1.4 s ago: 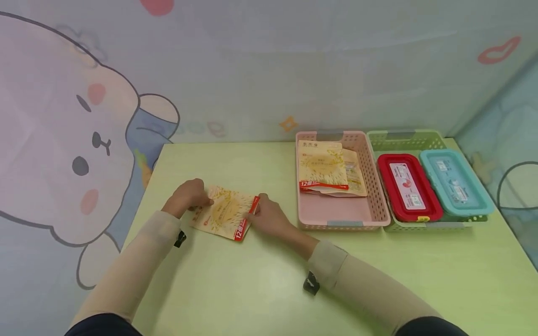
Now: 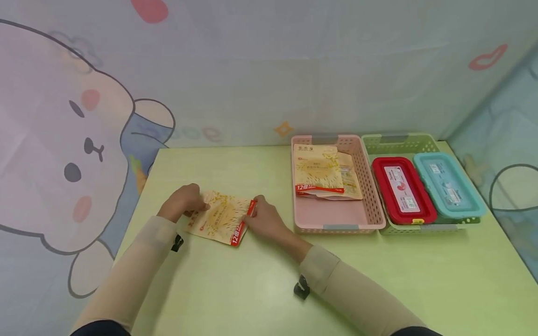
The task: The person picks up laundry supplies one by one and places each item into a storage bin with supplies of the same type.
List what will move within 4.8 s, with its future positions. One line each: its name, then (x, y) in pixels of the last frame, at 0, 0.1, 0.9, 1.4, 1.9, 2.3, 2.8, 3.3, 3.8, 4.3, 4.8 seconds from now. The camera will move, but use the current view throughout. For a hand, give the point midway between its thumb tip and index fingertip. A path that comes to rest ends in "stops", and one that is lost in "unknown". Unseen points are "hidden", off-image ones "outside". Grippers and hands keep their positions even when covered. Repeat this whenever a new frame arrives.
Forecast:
yellow laundry pouch with red stripe: (220, 217) (220, 217) (221, 218) (220, 218) (220, 220) (222, 213) (226, 194) (235, 188) (246, 179) (263, 163) (273, 159)
left hand: (207, 201) (207, 201) (207, 202) (208, 204) (209, 203) (211, 187) (215, 172) (224, 166) (232, 158) (240, 157) (249, 156)
right hand: (248, 206) (248, 206) (248, 206) (250, 208) (250, 212) (250, 209) (252, 197) (261, 188) (275, 179) (291, 169) (300, 166)

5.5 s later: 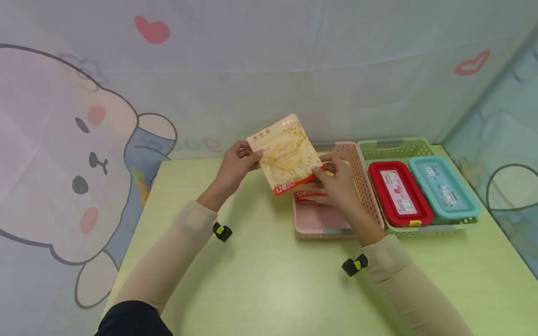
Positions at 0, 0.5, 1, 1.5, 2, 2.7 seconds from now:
yellow laundry pouch with red stripe: (285, 154) (304, 150) (318, 151) (324, 157) (329, 165) (332, 167)
left hand: (257, 152) (271, 144) (286, 144) (295, 150) (305, 156) (310, 159)
right hand: (310, 164) (326, 159) (339, 161) (343, 167) (343, 174) (341, 179)

